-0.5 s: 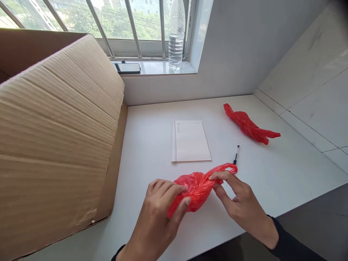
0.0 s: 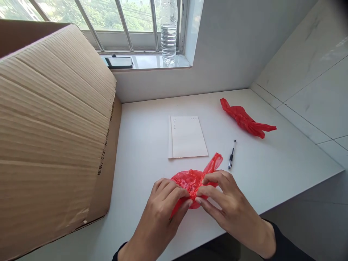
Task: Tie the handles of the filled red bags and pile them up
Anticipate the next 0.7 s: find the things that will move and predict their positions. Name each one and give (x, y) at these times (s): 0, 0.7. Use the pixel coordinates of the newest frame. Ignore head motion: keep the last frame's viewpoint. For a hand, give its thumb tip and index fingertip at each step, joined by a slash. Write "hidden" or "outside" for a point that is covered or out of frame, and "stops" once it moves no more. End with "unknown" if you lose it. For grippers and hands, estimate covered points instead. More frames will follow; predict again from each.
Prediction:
left hand: (187, 200)/(191, 201) (173, 197)/(174, 202)
right hand: (204, 195)/(199, 193) (214, 187)/(213, 191)

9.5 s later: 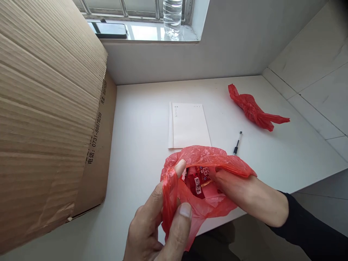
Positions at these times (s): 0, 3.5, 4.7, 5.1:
filled red plastic bag: (200, 185) (202, 184) hidden (235, 238)
left hand: (186, 198)/(181, 167) (187, 229)/(196, 213) unknown

